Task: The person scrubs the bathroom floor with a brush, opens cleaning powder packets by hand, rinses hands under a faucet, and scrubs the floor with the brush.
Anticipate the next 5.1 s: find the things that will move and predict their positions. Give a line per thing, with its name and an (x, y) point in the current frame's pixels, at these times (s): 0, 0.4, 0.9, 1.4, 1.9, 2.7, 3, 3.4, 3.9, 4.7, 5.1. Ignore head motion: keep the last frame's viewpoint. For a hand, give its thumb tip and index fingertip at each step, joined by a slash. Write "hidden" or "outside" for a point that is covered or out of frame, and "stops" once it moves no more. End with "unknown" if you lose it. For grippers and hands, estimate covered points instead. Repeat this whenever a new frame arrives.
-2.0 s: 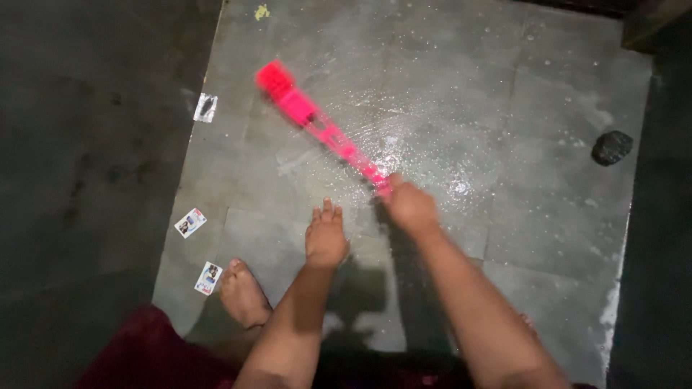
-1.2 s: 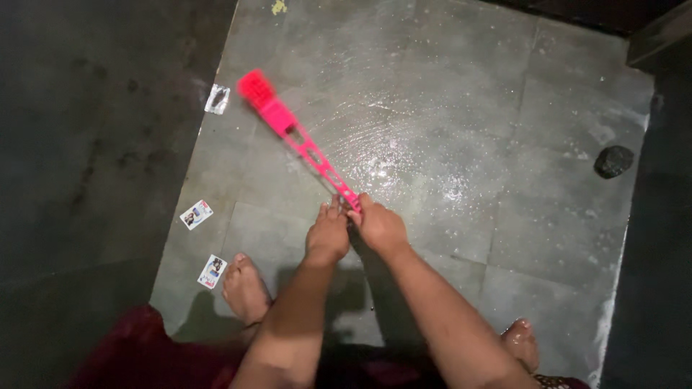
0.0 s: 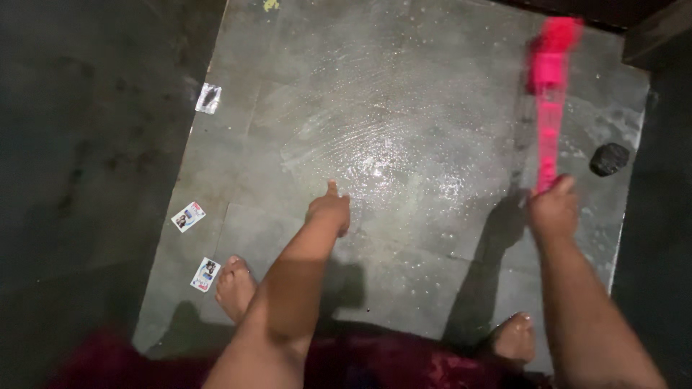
pink long-handled scrub brush: (550, 117) (527, 108) (492, 166) (535, 291) outside (609, 286) (629, 237) (485, 191) (608, 196) (544, 172) (409, 156)
left hand: (332, 232)/(345, 195) (416, 308)/(425, 286) outside/(410, 364) outside outside outside (431, 286)/(425, 247) (390, 237)/(385, 222) (339, 213)/(337, 196) (357, 205)/(358, 193) (345, 211)/(347, 199)
right hand: (530, 191)/(557, 182) (499, 189)/(513, 180) (500, 238)/(507, 221) (542, 339)/(546, 317) outside (611, 354)/(646, 318) (605, 286)/(614, 273) (475, 249)/(474, 246) (544, 235)/(565, 223) (502, 211)/(516, 205) (476, 213)/(476, 189)

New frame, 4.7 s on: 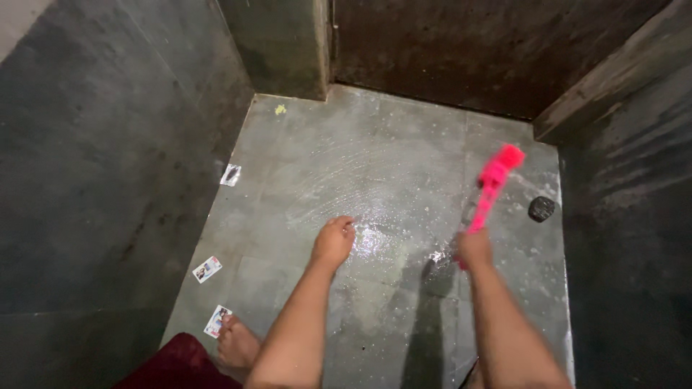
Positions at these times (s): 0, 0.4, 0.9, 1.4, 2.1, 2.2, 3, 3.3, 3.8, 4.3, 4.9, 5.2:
pink long-handled scrub brush: (484, 203) (385, 195) (375, 187) (514, 198) (441, 155) (473, 164) (470, 181) (309, 221) (457, 191) (341, 214) (337, 215) (342, 212)
white printed sachet: (217, 321) (217, 321) (217, 321) (217, 321) (217, 321) (217, 321) (217, 321) (217, 321) (217, 321) (217, 321) (221, 306) (247, 268)
left hand: (348, 227)/(349, 220) (340, 234)/(340, 226) (337, 233)/(338, 225) (306, 243)/(306, 236) (311, 227)/(313, 221) (311, 225)/(312, 218) (311, 232)/(311, 223) (322, 235)/(322, 227) (312, 243)/(313, 235) (252, 269)/(248, 266) (221, 311)/(200, 318) (246, 273)/(242, 274)
right hand: (460, 234)/(471, 231) (439, 234)/(437, 217) (391, 241)/(399, 221) (495, 224)/(513, 217) (444, 200)/(452, 198) (452, 197)/(461, 196) (449, 218)/(462, 215) (362, 271)/(361, 249) (440, 232)/(455, 227) (391, 260)/(399, 237) (383, 256)/(386, 234) (381, 252)/(383, 236)

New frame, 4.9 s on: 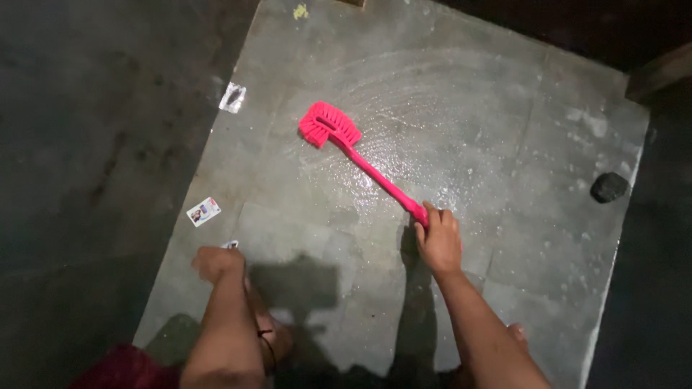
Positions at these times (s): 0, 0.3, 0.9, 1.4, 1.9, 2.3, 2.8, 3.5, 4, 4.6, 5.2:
pink long-handled scrub brush: (373, 173) (381, 172) (419, 302) stops
white printed sachet: (230, 246) (260, 212) (477, 204) (574, 272) (618, 322) (608, 324) (599, 303) (554, 286) (534, 289) (526, 284) (456, 232)
left hand: (230, 251)/(208, 257) (258, 217)/(254, 219) (461, 194)/(457, 174) (560, 253)/(549, 234) (606, 371)/(596, 332) outside/(657, 388) outside/(649, 354) outside/(628, 386) outside (626, 388)/(630, 380) (470, 266)/(465, 254)
right hand: (419, 226)/(427, 201) (418, 221)/(423, 203) (490, 191)/(484, 183) (593, 274)/(582, 252) (676, 319)/(654, 311) (620, 342)/(645, 334) (663, 309)/(599, 290) (563, 287)/(542, 290) (557, 339)/(505, 342) (556, 374)/(507, 382) (503, 346)/(486, 370)

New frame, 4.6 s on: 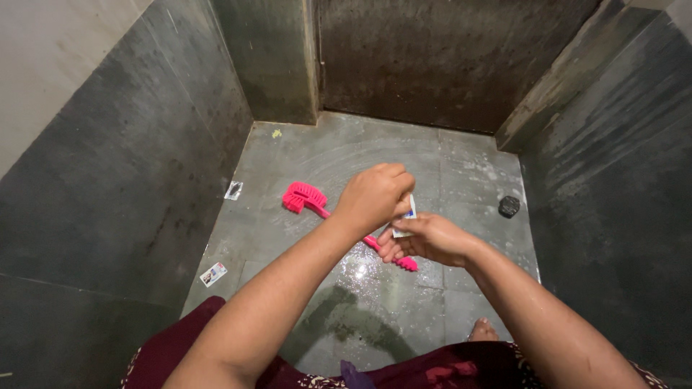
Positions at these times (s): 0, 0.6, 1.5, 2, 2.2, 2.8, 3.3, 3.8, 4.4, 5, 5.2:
white printed sachet: (405, 219) (374, 217) (389, 230) stops
white printed sachet: (213, 274) (213, 274) (213, 274) (212, 265) (259, 250) (268, 254) (280, 246) (356, 207) (367, 227) (383, 255) (377, 251)
left hand: (405, 198)/(402, 192) (361, 201)/(358, 196) (236, 263)/(223, 257) (238, 272)/(223, 260) (267, 266)/(263, 253) (266, 254)/(254, 249) (274, 241)/(268, 244) (350, 197)/(349, 196) (381, 226)/(377, 224) (377, 231)/(375, 227) (372, 228)/(370, 225)
right hand: (397, 221)/(384, 240) (391, 240)/(389, 262) (335, 230)/(331, 216) (342, 236)/(339, 230) (343, 240)/(340, 235) (347, 242)/(344, 239) (341, 236)/(337, 232) (361, 198)/(358, 209) (380, 228)/(390, 229) (373, 244)/(365, 260) (371, 247)/(362, 264)

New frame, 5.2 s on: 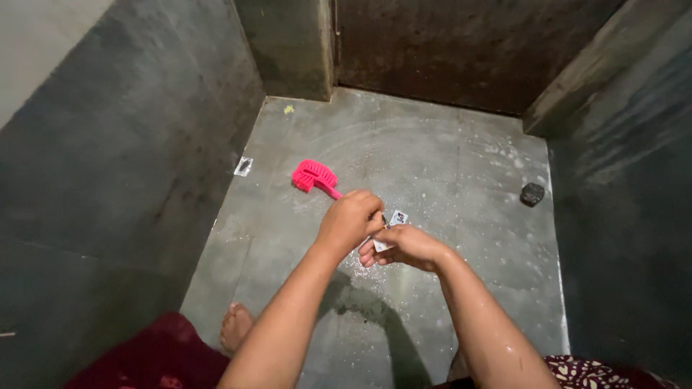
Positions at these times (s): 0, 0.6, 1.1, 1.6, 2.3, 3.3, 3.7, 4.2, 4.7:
pink long-handled scrub brush: (335, 194) (335, 194) (335, 194) (335, 194) (345, 194) (314, 136) (288, 183) (298, 193) (323, 177)
white printed sachet: (382, 240) (367, 235) (375, 213) (363, 209) (362, 241) stops
left hand: (378, 215)/(376, 211) (347, 194)/(349, 188) (376, 210)/(372, 214) (355, 199)/(351, 201) (322, 236)/(311, 221) (299, 252)/(296, 230) stops
right hand: (376, 235)/(365, 252) (366, 238)/(357, 259) (373, 219)/(361, 240) (363, 223)/(372, 240) (389, 222)/(396, 214) (334, 164)/(338, 161) (335, 209)/(334, 196) (346, 214)/(349, 203) (355, 216)/(361, 209)

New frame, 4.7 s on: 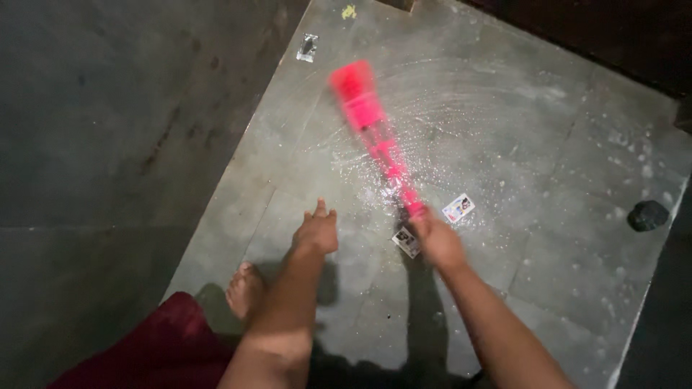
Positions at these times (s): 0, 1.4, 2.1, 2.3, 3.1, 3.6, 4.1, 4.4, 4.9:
pink long-handled scrub brush: (386, 153) (497, 149) (588, 184) (375, 180) (407, 151) (635, 192) (393, 133) (636, 167) (466, 82)
left hand: (326, 237)/(332, 208) (325, 227)/(338, 202) (335, 216)/(346, 179) (337, 217)/(349, 180) (352, 203)/(359, 181) (374, 211)/(385, 192) stops
right hand: (414, 217)/(423, 205) (475, 204)/(483, 203) (529, 217)/(528, 225) (425, 234)/(437, 229) (436, 220)/(448, 220) (576, 210)/(586, 217) (445, 186)/(459, 171) (595, 212)/(613, 202) (477, 152)/(492, 117)

